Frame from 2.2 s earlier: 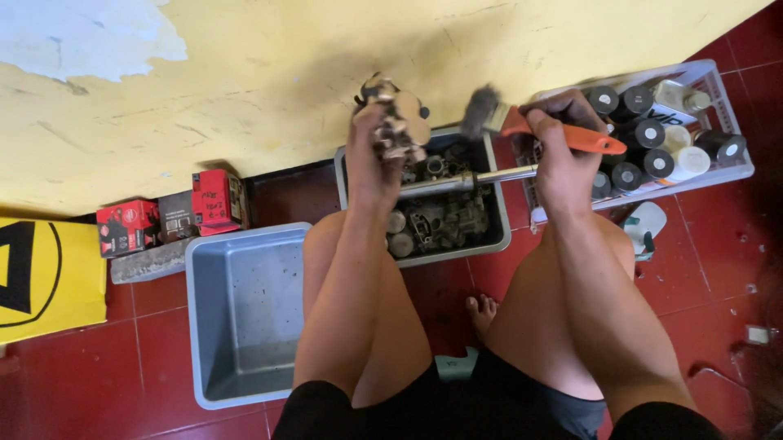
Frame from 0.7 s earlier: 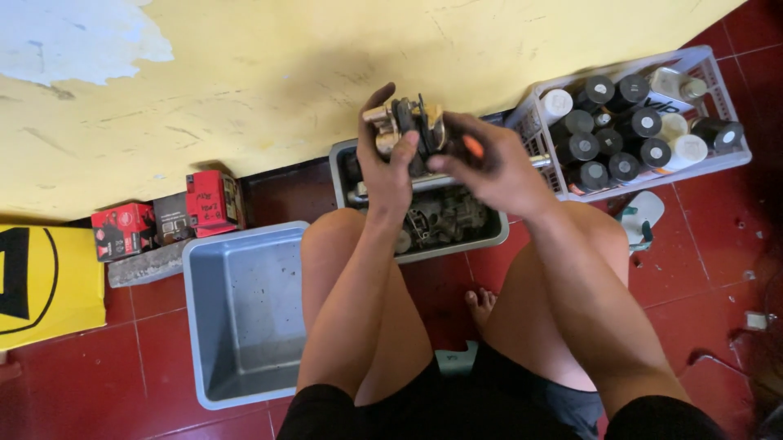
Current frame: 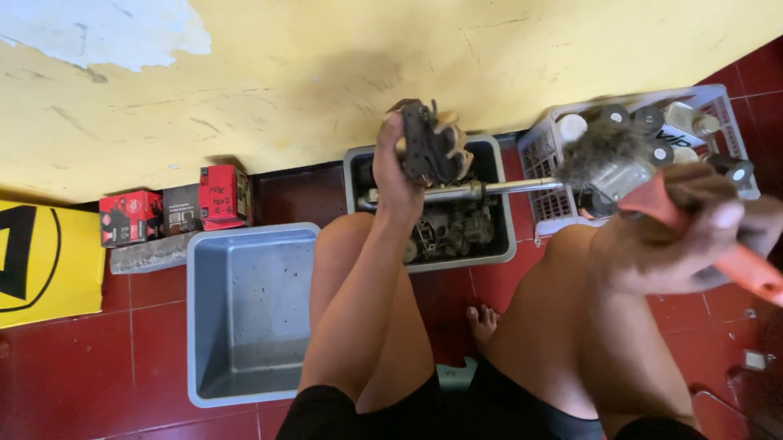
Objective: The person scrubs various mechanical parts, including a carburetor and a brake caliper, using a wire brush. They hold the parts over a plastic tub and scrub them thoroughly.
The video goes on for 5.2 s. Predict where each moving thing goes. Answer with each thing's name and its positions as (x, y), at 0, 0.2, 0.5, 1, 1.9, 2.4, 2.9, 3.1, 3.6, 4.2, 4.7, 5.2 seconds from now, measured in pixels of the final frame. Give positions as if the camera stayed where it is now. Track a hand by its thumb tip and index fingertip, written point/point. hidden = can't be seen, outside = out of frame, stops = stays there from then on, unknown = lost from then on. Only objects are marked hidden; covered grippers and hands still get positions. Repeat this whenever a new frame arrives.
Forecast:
gold brake caliper with black bracket: (428, 144) (449, 154) (432, 141) (400, 133) (465, 143) (416, 117) (428, 121) (440, 133) (451, 138) (423, 145) (405, 136) (446, 147)
orange-handled brush: (667, 208) (514, 194) (569, 164) (522, 165) (520, 156) (555, 143) (473, 168) (490, 160) (507, 160) (545, 147) (563, 140) (493, 172)
left hand: (395, 123)/(424, 112) (431, 120)/(438, 99) (411, 112)/(407, 97) (361, 100)/(384, 112) (486, 161)/(451, 83) (371, 96)/(405, 93) (422, 116)/(414, 84) (446, 130)/(436, 92) (452, 139)/(447, 100) (400, 122)/(402, 146) (353, 109)/(414, 100) (447, 140)/(447, 103)
right hand: (656, 249)/(663, 239) (481, 170)/(481, 179) (542, 144)/(549, 148) (499, 150)/(494, 144) (473, 170)/(479, 122) (592, 106)/(544, 106) (457, 166)/(457, 151) (472, 152)/(478, 138) (483, 147)/(487, 138) (534, 131)/(532, 131) (554, 125)/(557, 127) (477, 158)/(473, 145)

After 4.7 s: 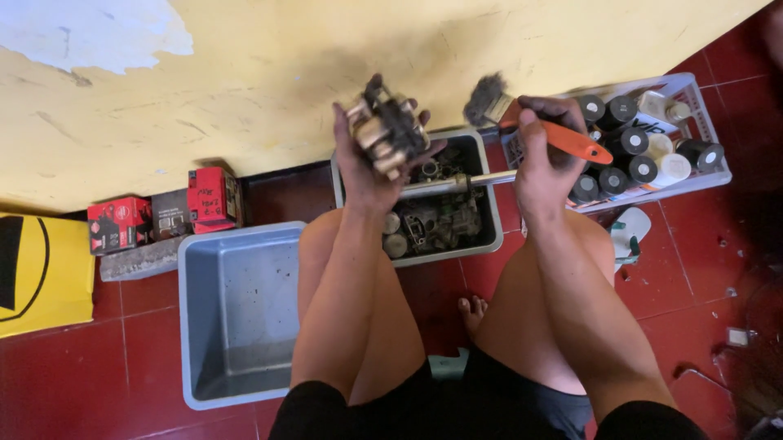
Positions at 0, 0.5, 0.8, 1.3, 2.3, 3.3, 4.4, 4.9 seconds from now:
gold brake caliper with black bracket: (388, 130) (426, 137) (419, 131) (386, 124) (325, 123) (454, 141) (414, 176) (433, 184)
orange-handled brush: (536, 125) (471, 157) (467, 148) (506, 161) (440, 188) (553, 136) (565, 165) (544, 174)
left hand: (336, 105)/(394, 95) (427, 130)/(425, 95) (428, 125)/(415, 89) (354, 114)/(375, 75) (274, 119)/(320, 92) (430, 120)/(434, 118) (392, 173)/(398, 157) (408, 180)/(405, 148)
right hand: (527, 111)/(530, 112) (455, 145)/(450, 132) (449, 139)/(444, 130) (474, 156)/(474, 145) (428, 191)/(427, 179) (540, 122)/(527, 131) (518, 155)/(543, 133) (491, 174)/(508, 161)

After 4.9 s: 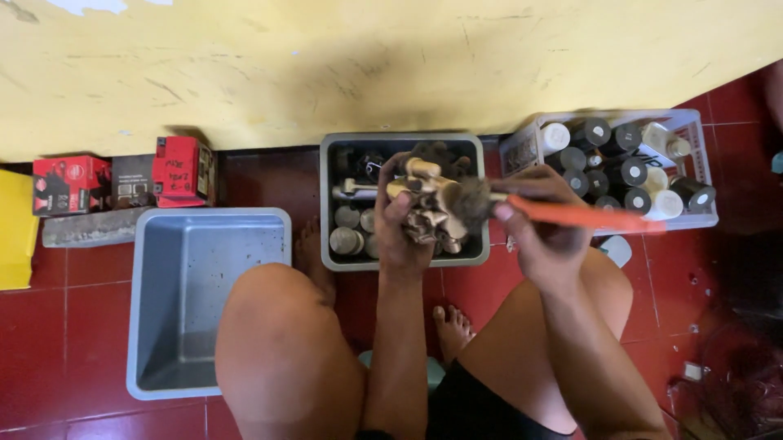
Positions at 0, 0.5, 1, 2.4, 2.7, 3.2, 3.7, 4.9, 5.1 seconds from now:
gold brake caliper with black bracket: (428, 202) (421, 205) (412, 203) (374, 211) (379, 210) (366, 222) (406, 218) (248, 275) (240, 277)
orange-handled brush: (551, 211) (520, 247) (497, 242) (446, 268) (554, 237) (447, 264) (547, 184) (510, 276) (508, 269)
left hand: (403, 194)/(402, 156) (434, 204)/(408, 178) (425, 202)/(391, 178) (334, 200)/(325, 187) (334, 207)/(330, 193) (355, 215)/(324, 207) (375, 202)/(375, 186) (198, 298)/(220, 224) (193, 299)/(212, 225)
right hand: (493, 202)/(514, 190) (467, 229)/(470, 217) (456, 230)/(454, 220) (428, 267)/(425, 256) (479, 230)/(494, 222) (410, 263)/(409, 251) (504, 183)/(519, 192) (518, 290)/(520, 280) (512, 285)/(522, 261)

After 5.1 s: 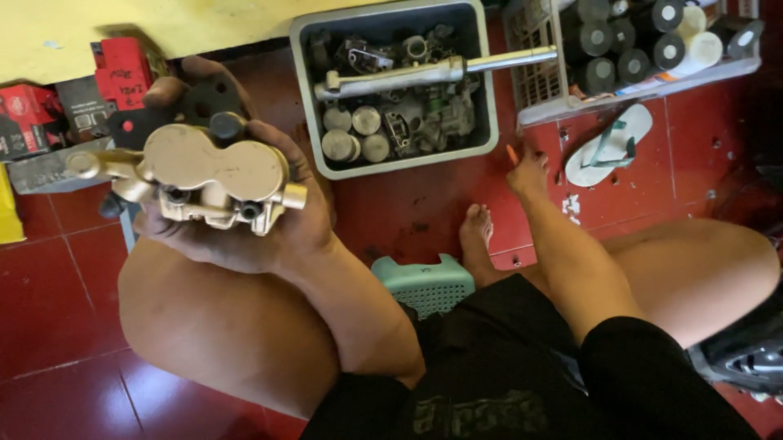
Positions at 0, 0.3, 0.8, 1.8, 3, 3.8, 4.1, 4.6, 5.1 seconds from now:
gold brake caliper with black bracket: (202, 165) (212, 161) (221, 151) (231, 171) (327, 52) (346, 67) (330, 73) (327, 86) (285, 98)
orange-handled brush: (514, 155) (519, 158) (483, 177) (372, 224) (478, 21) (456, 157) (452, 158) (475, 150) (498, 142)
left hand: (150, 193)/(145, 101) (160, 187)/(160, 99) (172, 179)/(177, 95) (164, 206)/(163, 123) (286, 52)/(305, 9) (287, 54)/(300, 42) (270, 57)/(287, 41) (279, 81)/(290, 61) (232, 109)/(250, 54)
right hand: (519, 171)/(528, 144) (522, 176)/(527, 164) (482, 178)/(482, 175) (382, 225)/(374, 214) (435, 22)/outside (464, 169)/(470, 159) (460, 174)/(467, 169) (459, 171)/(461, 163) (457, 165)/(456, 144)

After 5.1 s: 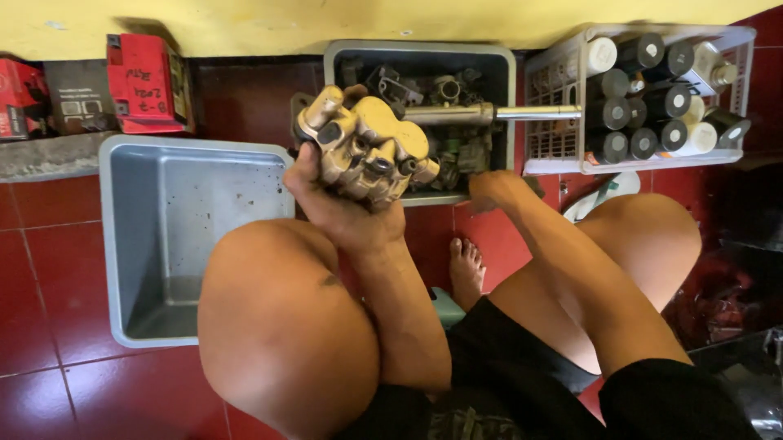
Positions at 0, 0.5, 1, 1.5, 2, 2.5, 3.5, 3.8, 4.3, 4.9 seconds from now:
gold brake caliper with black bracket: (362, 147) (378, 149) (368, 144) (354, 140) (420, 151) (477, 166) (535, 209) (544, 229) (572, 268) (595, 264)
orange-handled brush: (514, 188) (468, 175) (458, 168) (465, 169) (642, 120) outside outside outside (738, 272) outside
small screwdriver with red shaft and clear handle: hidden hidden hidden hidden (581, 105) (721, 193) (686, 269) (659, 265) (658, 184) (656, 199)
left hand: (305, 151)/(333, 95) (319, 151)/(349, 98) (309, 147)/(339, 96) (293, 147)/(322, 90) (356, 139)/(407, 89) (448, 160)/(444, 97) (547, 220)/(510, 148) (562, 240)/(524, 200) (564, 267)/(555, 90) (581, 242)/(605, 171)
right hand: (472, 204)/(471, 182) (483, 184)/(486, 194) (457, 175)/(463, 187) (473, 182)/(478, 190) (592, 115)/(598, 100) (764, 213)/(770, 172) (715, 286)/(737, 261) (711, 287)/(687, 265) (672, 237)/(676, 168) outside

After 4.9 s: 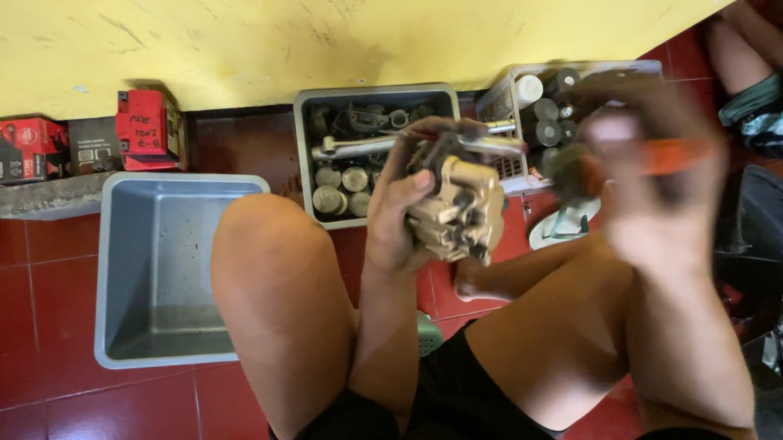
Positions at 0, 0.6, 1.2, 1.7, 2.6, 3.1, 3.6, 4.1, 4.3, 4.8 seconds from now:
gold brake caliper with black bracket: (455, 202) (421, 168) (419, 163) (450, 153) (421, 173) (420, 171) (440, 182) (464, 191) (465, 195) (461, 215)
orange-handled brush: (624, 163) (533, 240) (473, 210) (518, 172) (615, 188) (573, 191) (582, 219) (582, 218) (632, 211) (634, 186)
small screwdriver with red shaft and clear handle: (483, 144) (413, 118) (410, 104) (327, 179) hidden hidden hidden hidden hidden hidden
left hand: (433, 179)/(453, 132) (375, 144)/(389, 117) (361, 143)/(379, 116) (295, 188)/(308, 168) (407, 189)/(404, 128) (406, 195)/(394, 127) (443, 215)/(419, 135) (484, 230)/(473, 153) (493, 236)/(474, 153) (459, 247)/(466, 162)
right hand: (598, 129)/(578, 97) (499, 236)/(501, 233) (422, 245)/(450, 126) (451, 206)/(484, 128) (569, 167)/(591, 173) (539, 191)/(550, 193) (522, 208)/(532, 191) (518, 178)/(532, 163) (543, 171)/(567, 153) (512, 202)/(527, 153)

